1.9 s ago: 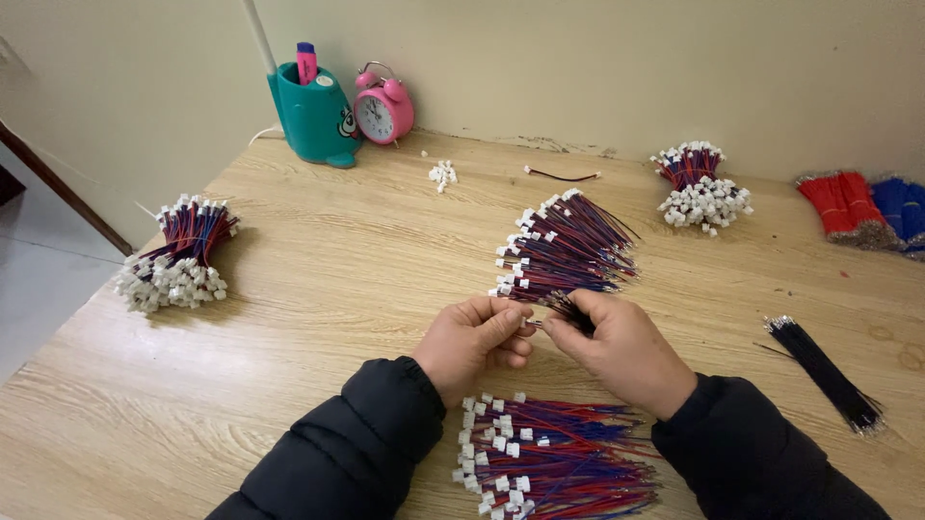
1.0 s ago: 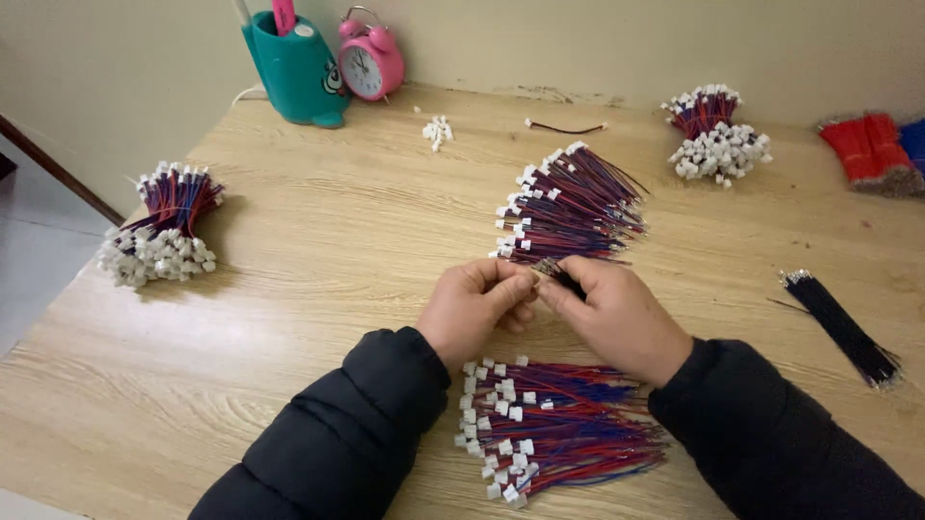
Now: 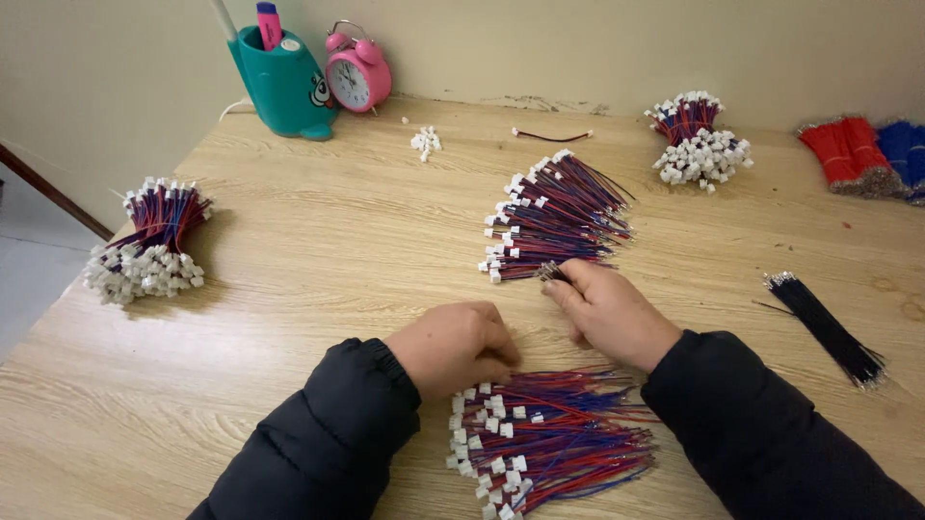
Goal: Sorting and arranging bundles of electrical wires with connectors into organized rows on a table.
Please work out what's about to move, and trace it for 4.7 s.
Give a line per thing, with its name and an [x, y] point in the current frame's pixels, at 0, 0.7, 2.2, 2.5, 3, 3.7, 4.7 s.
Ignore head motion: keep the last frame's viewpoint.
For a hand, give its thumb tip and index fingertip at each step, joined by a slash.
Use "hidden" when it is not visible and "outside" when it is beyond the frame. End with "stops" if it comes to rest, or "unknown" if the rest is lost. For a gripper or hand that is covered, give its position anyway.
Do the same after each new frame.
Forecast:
small bunch of black wires: [558, 274] [548, 289] [563, 281] [562, 281] [553, 287] [535, 339] [544, 302]
red and blue wires with white connector: [546, 374] [530, 304] [529, 295] [530, 296] [528, 299] [541, 293] hidden
red and blue wires with white connector: hidden hidden hidden hidden hidden [520, 356] [530, 313]
left hand: [513, 377]/[513, 362] [512, 309]/[515, 296] [509, 293]/[511, 275] [510, 293]/[511, 277] [515, 294]/[514, 276] [499, 287]/[503, 273] [522, 303]/[521, 295]
right hand: [551, 289]/[550, 301] [531, 294]/[540, 313] [539, 297]/[539, 293] [537, 290]/[539, 294] [533, 294]/[529, 295] [535, 356]/[538, 344] [539, 308]/[520, 306]

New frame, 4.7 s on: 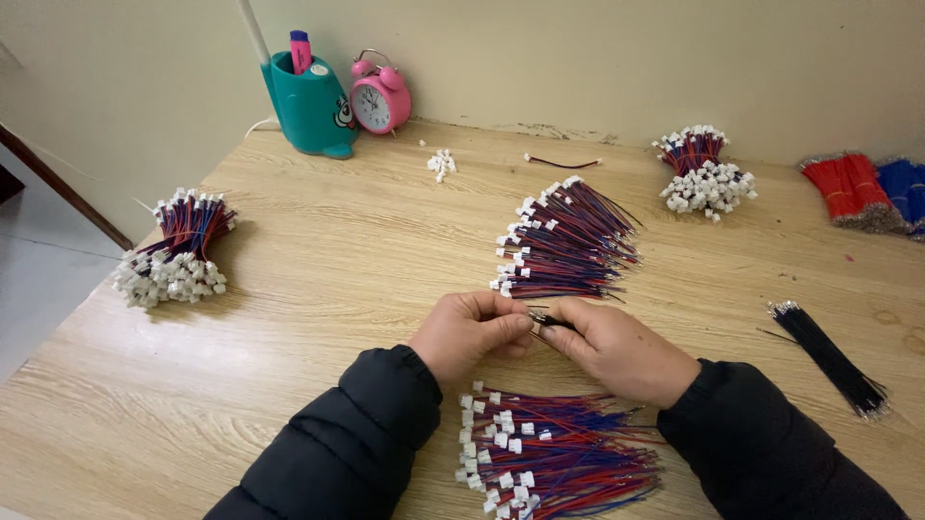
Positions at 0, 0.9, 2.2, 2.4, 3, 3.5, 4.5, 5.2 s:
small bunch of black wires: [554, 322] [574, 308] [574, 305] [574, 306] [568, 309] [611, 258] [563, 323] [561, 323]
red and blue wires with white connector: [539, 332] [542, 322] [539, 315] [541, 316] [540, 319] [559, 321] hidden hidden
left hand: [531, 322]/[530, 315] [523, 314]/[526, 307] [519, 310]/[522, 296] [522, 311]/[523, 297] [525, 316]/[526, 300] [511, 305]/[510, 290] [529, 328]/[533, 325] [532, 322]/[531, 314]
right hand: [548, 327]/[530, 325] [552, 314]/[548, 317] [558, 316]/[558, 317] [556, 315]/[558, 320] [553, 319]/[555, 329] [600, 261]/[594, 267] [534, 329]/[537, 331] [541, 325]/[544, 340]

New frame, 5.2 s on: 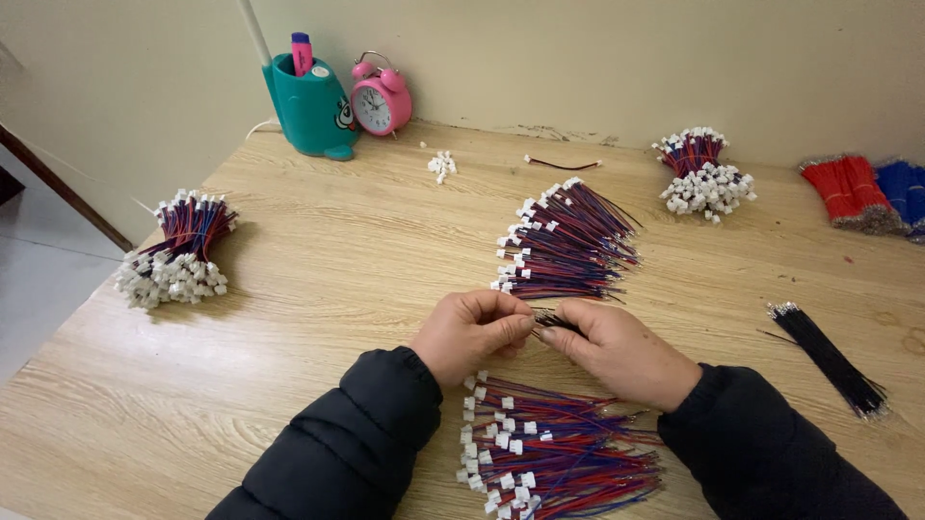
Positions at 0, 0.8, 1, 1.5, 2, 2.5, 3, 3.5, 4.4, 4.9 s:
small bunch of black wires: [561, 324] [578, 308] [577, 308] [575, 312] [574, 315] [570, 315] [575, 315] [571, 316] [583, 284] [540, 357]
red and blue wires with white connector: [539, 332] [542, 320] [542, 320] [541, 321] [540, 321] [539, 320] [540, 321] [539, 321] [554, 321] [550, 315]
left hand: [532, 322]/[531, 314] [519, 313]/[527, 304] [521, 314]/[529, 305] [524, 320]/[530, 308] [526, 320]/[531, 303] [524, 318]/[529, 306] [523, 321]/[531, 312] [524, 320]/[529, 308] [510, 312]/[513, 299] [502, 312]/[510, 305]
right hand: [541, 325]/[544, 340] [554, 317]/[551, 320] [554, 314]/[553, 323] [554, 316]/[555, 324] [553, 320]/[552, 327] [554, 320]/[552, 326] [554, 321]/[558, 327] [552, 322]/[553, 326] [579, 285]/[571, 292] [529, 367]/[547, 370]

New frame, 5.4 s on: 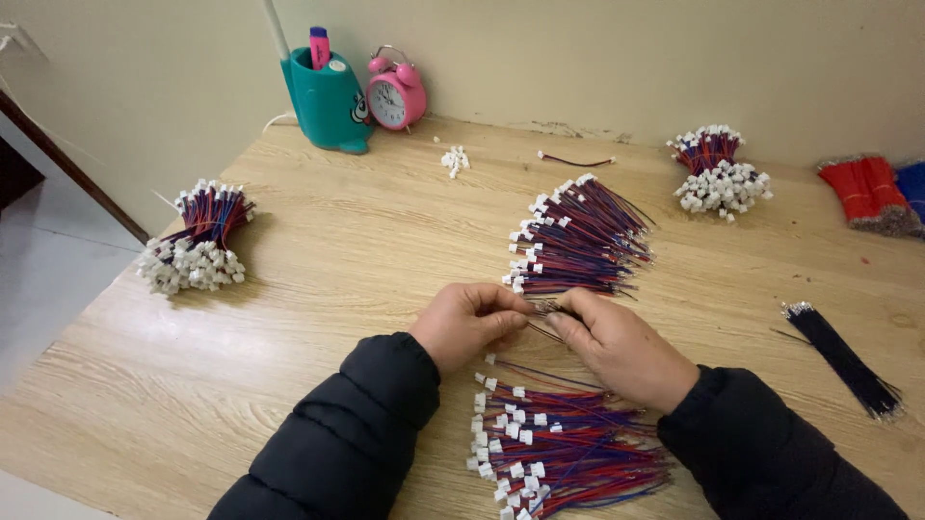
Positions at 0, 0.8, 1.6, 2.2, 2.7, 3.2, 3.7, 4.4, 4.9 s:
small bunch of black wires: [556, 308] [571, 309] [575, 306] [573, 306] [572, 306] [567, 302] [532, 344] [554, 309] [603, 258]
red and blue wires with white connector: [548, 332] [547, 328] [544, 312] [545, 314] [544, 315] [544, 311] [564, 309] hidden hidden
red and blue wires with white connector: hidden hidden hidden hidden hidden hidden [532, 355] [549, 352] [567, 324]
left hand: [523, 319]/[526, 309] [531, 317]/[533, 311] [524, 309]/[531, 299] [527, 312]/[532, 301] [528, 315]/[533, 303] [529, 311]/[534, 300] [514, 310]/[524, 294] [524, 363]/[521, 348] [515, 323]/[514, 315]
right hand: [562, 316]/[548, 318] [554, 313]/[556, 320] [555, 312]/[551, 312] [555, 315]/[558, 319] [555, 314]/[560, 320] [552, 307]/[548, 309] [525, 344]/[528, 345] [552, 314]/[558, 331] [610, 269]/[592, 264]

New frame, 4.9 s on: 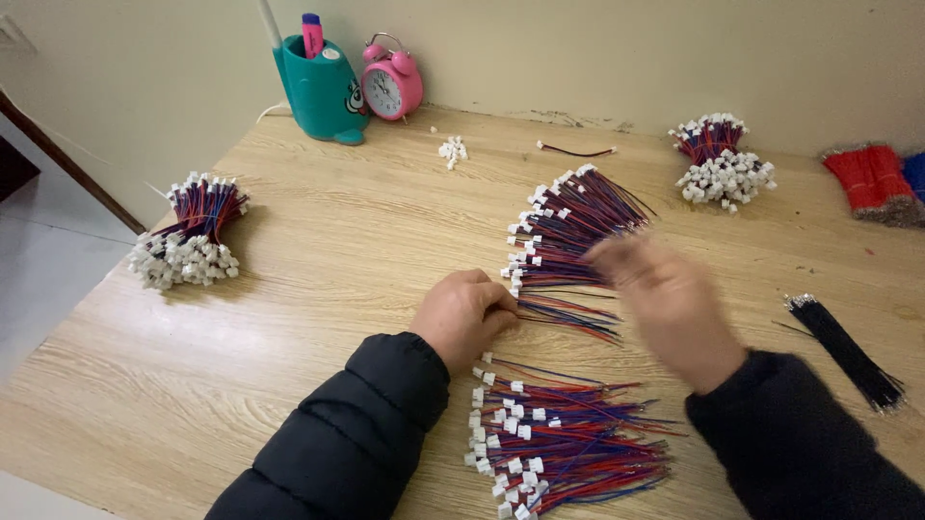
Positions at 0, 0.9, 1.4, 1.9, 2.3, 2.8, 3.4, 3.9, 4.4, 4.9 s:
small bunch of black wires: [604, 251] [552, 305] [581, 301] [578, 300] [577, 302] [575, 301] [579, 299] [574, 301] stops
red and blue wires with white connector: [567, 318] [557, 348] [551, 319] [546, 314] stops
left hand: [514, 317]/[513, 309] [520, 332]/[521, 317] [522, 307]/[531, 298] stops
right hand: [611, 262]/[593, 257] [555, 314]/[558, 328] [558, 306]/[554, 309] [556, 312]/[559, 311] stops

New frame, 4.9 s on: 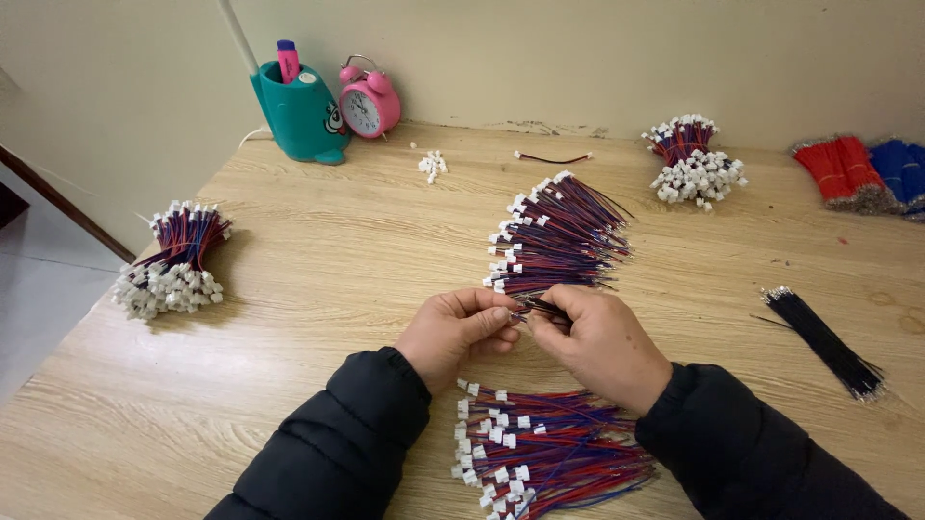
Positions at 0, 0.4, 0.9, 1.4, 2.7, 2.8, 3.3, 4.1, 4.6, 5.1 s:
small bunch of black wires: [549, 309] [549, 310] [568, 274] [541, 354] [543, 313] [543, 315] [560, 303] stops
red and blue wires with white connector: [525, 319] [526, 322] [548, 316] [537, 319] hidden hidden hidden hidden hidden hidden
red and blue wires with white connector: hidden hidden hidden [529, 369] [562, 352] [562, 352] [562, 349] [534, 322] stops
right hand: [532, 320]/[539, 323] [531, 322]/[535, 327] [567, 282]/[560, 282] [532, 380]/[550, 372] [544, 320]/[541, 334] [543, 322]/[543, 335] [542, 313]/[539, 315] [536, 304]/[532, 308] [536, 315]/[540, 313] [536, 315]/[542, 314]

